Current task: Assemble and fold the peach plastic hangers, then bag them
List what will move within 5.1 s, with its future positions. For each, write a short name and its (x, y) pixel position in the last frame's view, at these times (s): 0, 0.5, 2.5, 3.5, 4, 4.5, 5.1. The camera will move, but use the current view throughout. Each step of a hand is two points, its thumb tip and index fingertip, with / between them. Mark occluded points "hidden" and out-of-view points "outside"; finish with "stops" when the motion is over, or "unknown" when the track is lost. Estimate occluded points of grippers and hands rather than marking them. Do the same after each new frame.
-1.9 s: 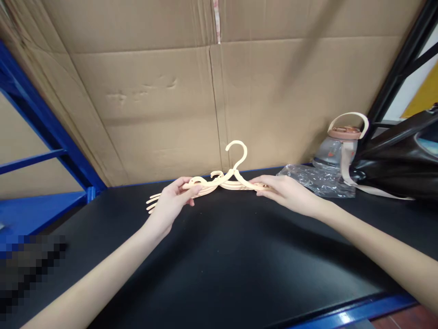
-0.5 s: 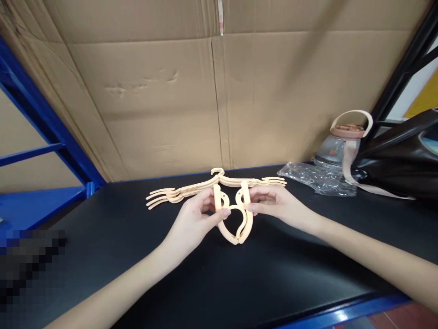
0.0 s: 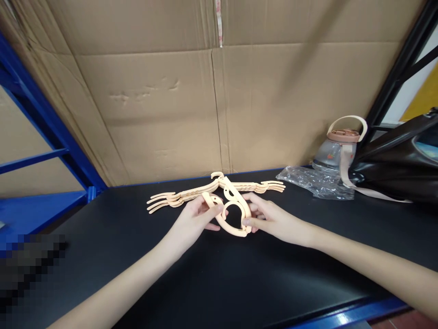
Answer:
peach folding plastic hanger: (231, 210) (233, 217) (177, 232) (132, 237) stops
peach folding plastic hanger: (218, 180) (218, 180) (218, 180) (220, 174) (225, 166) (222, 168) (217, 174)
left hand: (227, 204)/(222, 207) (220, 219)/(207, 225) (171, 241)/(186, 218) (205, 199)/(213, 203) (162, 184)/(162, 189) (177, 183)/(173, 173) (201, 200)/(201, 195)
right hand: (242, 220)/(236, 208) (242, 214)/(239, 209) (299, 277)/(276, 251) (248, 177)/(249, 181) (266, 179)/(264, 179) (266, 181)/(261, 177) (262, 191)/(255, 184)

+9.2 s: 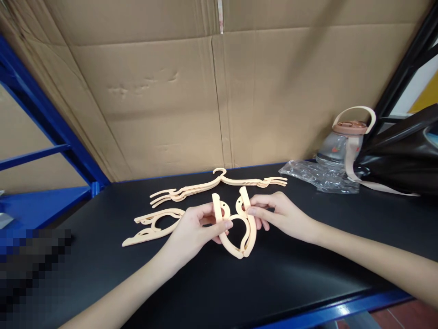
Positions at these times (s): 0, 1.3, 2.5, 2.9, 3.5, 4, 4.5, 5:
peach folding plastic hanger: (235, 227) (231, 212) (195, 213) (181, 216) (162, 222) (163, 222) stops
left hand: (235, 221)/(230, 222) (225, 229)/(227, 187) (197, 230)/(206, 200) unknown
right hand: (247, 209)/(249, 220) (253, 223)/(234, 212) (251, 211)/(237, 205) (251, 213)/(239, 210) (249, 220)/(240, 219) stops

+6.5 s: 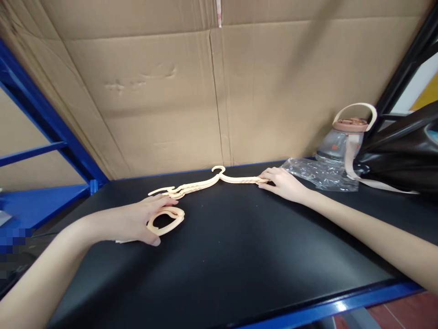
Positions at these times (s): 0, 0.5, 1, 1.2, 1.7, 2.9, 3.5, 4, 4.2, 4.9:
peach folding plastic hanger: (220, 175) (220, 175) (220, 175) (220, 175) (222, 174) (222, 160) (208, 165) (204, 158) (204, 156) (210, 158)
left hand: (155, 239)/(180, 207) (156, 232)/(181, 211) (177, 187)/(176, 181) (170, 189)/(176, 187) (171, 191)/(175, 192) (154, 162)/(151, 162) (181, 184)/(186, 184) (181, 182)/(187, 173) (180, 182)/(189, 169) (193, 190)/(199, 173)
right hand: (259, 184)/(258, 182) (259, 183)/(258, 182) (260, 182)/(257, 184) (260, 182)/(257, 184) (260, 182)/(257, 185) (268, 169)/(269, 174) (260, 179)/(262, 184) (259, 179)/(262, 179) (264, 170)/(268, 164) (259, 175)/(252, 167)

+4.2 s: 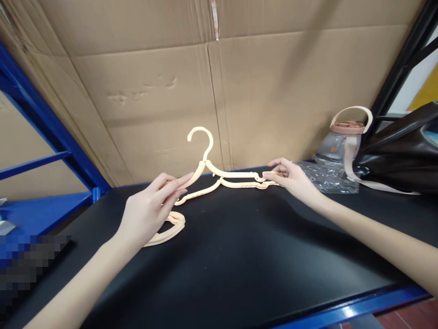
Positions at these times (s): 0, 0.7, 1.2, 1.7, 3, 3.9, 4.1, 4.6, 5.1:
peach folding plastic hanger: (205, 163) (210, 166) (224, 178) (234, 189) (220, 176) (226, 216) (225, 209) (224, 208) (227, 206)
left hand: (182, 188)/(190, 175) (194, 196)/(200, 179) (202, 204)/(211, 190) (199, 211)/(216, 200) (190, 189)/(185, 181) (216, 205)/(215, 204) (215, 201)/(215, 201) (221, 211)/(213, 213) (221, 215)/(212, 181)
right hand: (264, 174)/(268, 168) (259, 179)/(252, 171) (267, 169)/(262, 167) (272, 166)/(268, 170) (258, 183)/(259, 185) (250, 201)/(240, 195) (244, 224)/(231, 206) (241, 226)/(229, 206) (245, 218)/(235, 199)

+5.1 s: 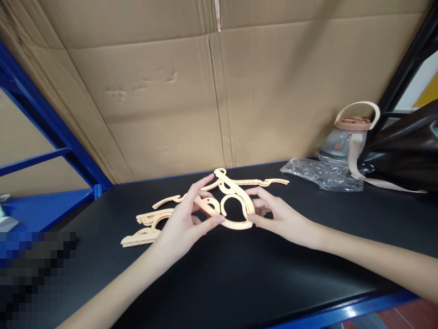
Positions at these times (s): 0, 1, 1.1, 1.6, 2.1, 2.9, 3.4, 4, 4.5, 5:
peach folding plastic hanger: (229, 204) (231, 222) (231, 222) (245, 231) (225, 218) (159, 219) stops
peach folding plastic hanger: (222, 177) (222, 177) (222, 177) (222, 177) (222, 177) (222, 177) (222, 177) (222, 177) (222, 177) (225, 148)
left hand: (224, 213)/(214, 178) (222, 233)/(235, 203) (223, 234)/(234, 203) (238, 246)/(245, 208) (213, 231)/(225, 195) (151, 227)/(168, 205) (158, 223)/(170, 204) (157, 224)/(172, 204) (175, 215)/(178, 184) (195, 179)/(209, 190)
right hand: (247, 216)/(237, 196) (252, 222)/(233, 206) (248, 223)/(234, 206) (243, 242)/(239, 228) (250, 203)/(242, 198) (263, 177)/(260, 177) (255, 185)/(250, 180) (256, 186)/(252, 182) (255, 180)/(255, 183) (268, 163)/(267, 163)

